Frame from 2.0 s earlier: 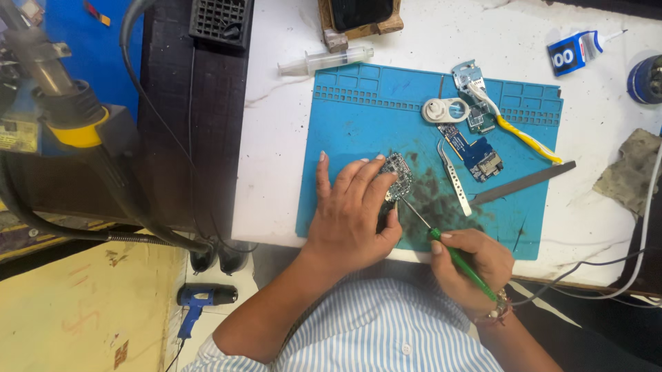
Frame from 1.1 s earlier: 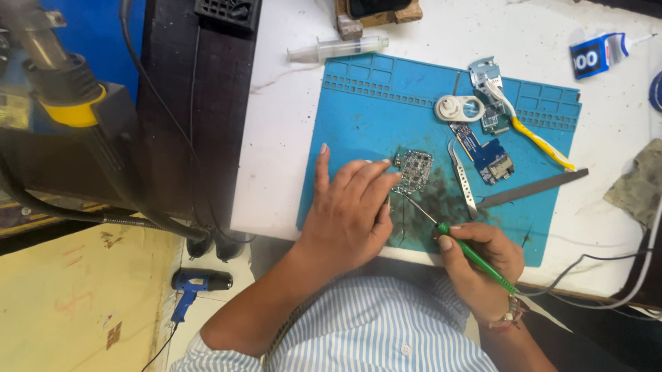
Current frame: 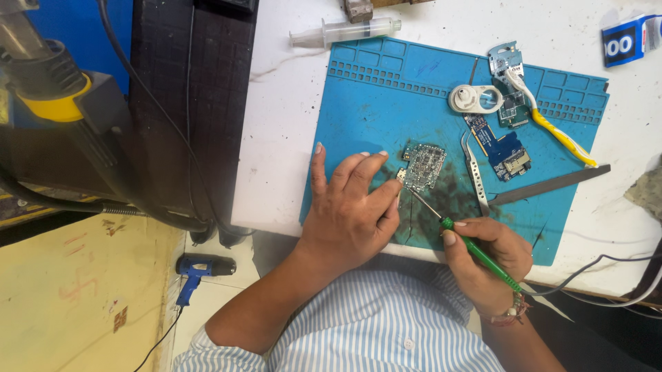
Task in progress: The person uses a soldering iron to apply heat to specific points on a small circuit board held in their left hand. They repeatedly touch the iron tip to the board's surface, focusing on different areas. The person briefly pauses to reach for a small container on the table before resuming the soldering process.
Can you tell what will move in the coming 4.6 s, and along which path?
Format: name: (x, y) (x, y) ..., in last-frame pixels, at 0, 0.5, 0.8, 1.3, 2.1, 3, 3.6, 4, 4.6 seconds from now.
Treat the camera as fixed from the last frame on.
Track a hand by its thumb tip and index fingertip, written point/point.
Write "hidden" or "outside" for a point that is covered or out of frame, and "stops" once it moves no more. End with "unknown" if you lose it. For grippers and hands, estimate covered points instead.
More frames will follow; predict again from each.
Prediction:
green-handled soldering iron: (465, 240) (466, 239) (485, 237) (475, 241) (459, 240) stops
right hand: (451, 232)/(459, 224) (453, 231)/(461, 224) (473, 228)/(481, 219) (461, 234)/(470, 226) (447, 233)/(453, 224) stops

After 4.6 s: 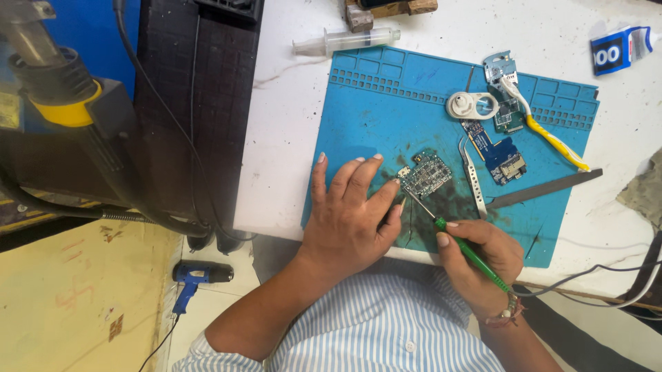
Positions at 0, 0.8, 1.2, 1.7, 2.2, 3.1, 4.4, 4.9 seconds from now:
green-handled soldering iron: (458, 242) (460, 240) (459, 241) (460, 241) (457, 240) (458, 238) (498, 248) (507, 250)
small green circuit board: (425, 174) (425, 174) (425, 173) (426, 174) (426, 174) (425, 173) (438, 191) (438, 192)
left hand: (398, 210)/(392, 185) (397, 209)/(391, 185) (398, 210)/(392, 185) (398, 210)/(391, 185) (398, 209)/(392, 184) (398, 210)/(392, 185) (400, 210)/(421, 174) (410, 217)/(430, 174)
right hand: (445, 234)/(452, 227) (447, 233)/(453, 226) (446, 234)/(453, 227) (447, 233)/(454, 226) (445, 233)/(451, 226) (444, 232)/(451, 225) (493, 242)/(503, 233) (505, 245)/(512, 236)

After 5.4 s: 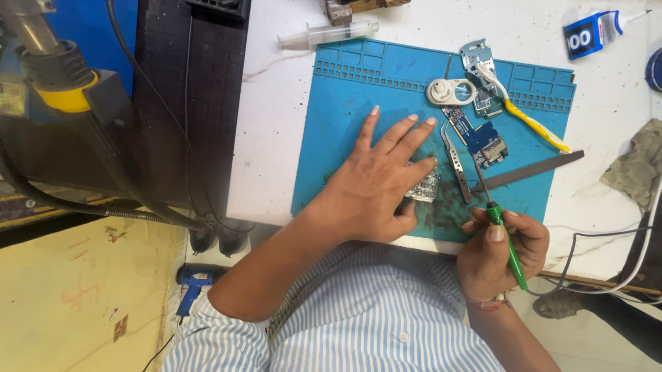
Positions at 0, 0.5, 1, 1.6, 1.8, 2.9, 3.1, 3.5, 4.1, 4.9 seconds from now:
green-handled soldering iron: (503, 231) (458, 228) (449, 222) stops
small green circuit board: (422, 185) (405, 188) stops
left hand: (407, 211)/(430, 162) (387, 209)/(382, 189) (393, 207)/(388, 185) stops
right hand: (500, 227)/(508, 219) (447, 219)/(455, 212) (436, 215)/(444, 208) stops

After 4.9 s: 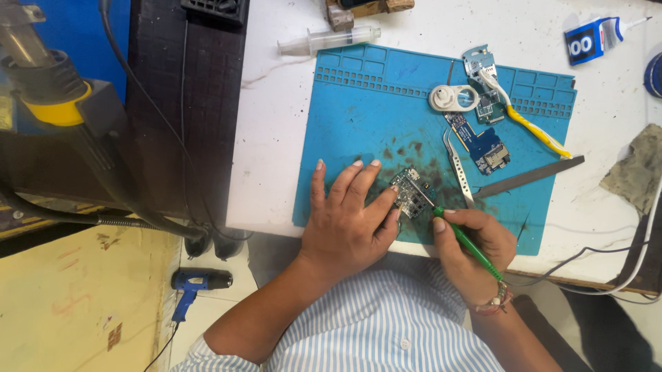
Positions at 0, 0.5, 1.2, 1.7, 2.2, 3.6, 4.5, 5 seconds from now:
green-handled soldering iron: (455, 228) (453, 228) (452, 229) (453, 228) (462, 227) (575, 249) (462, 247) (450, 253)
small green circuit board: (411, 192) (411, 191) (411, 191) (411, 191) (412, 191) (392, 196) (420, 193) (419, 193)
curved metal tweezers: (457, 166) (457, 166) (457, 166) (457, 166) (457, 166) (455, 180) (475, 171) (475, 171)
right hand: (440, 220)/(448, 212) (440, 221)/(447, 214) (440, 221)/(447, 214) (439, 220)/(446, 213) (451, 220)/(457, 211) (556, 243)/(557, 241) (450, 239)/(458, 232) (436, 242)/(445, 240)

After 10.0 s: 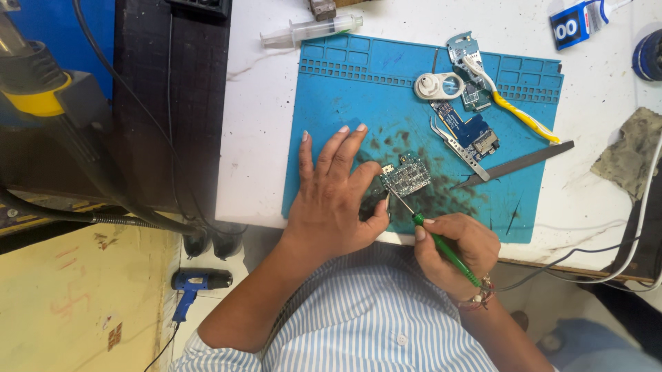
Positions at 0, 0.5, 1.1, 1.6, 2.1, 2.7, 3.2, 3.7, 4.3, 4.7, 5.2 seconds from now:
green-handled soldering iron: (435, 237) (482, 238) (484, 238) (438, 240) (440, 236) (435, 236) stops
small green circuit board: (405, 177) (404, 183) (383, 172) (391, 154) stops
left hand: (382, 204)/(374, 172) (377, 212)/(388, 170) (398, 200)/(375, 147) (381, 191)/(378, 147) stops
right hand: (422, 227)/(429, 224) (478, 234)/(489, 221) (480, 234)/(491, 221) (426, 227)/(436, 223) (428, 225)/(438, 221) (423, 225)/(433, 220) stops

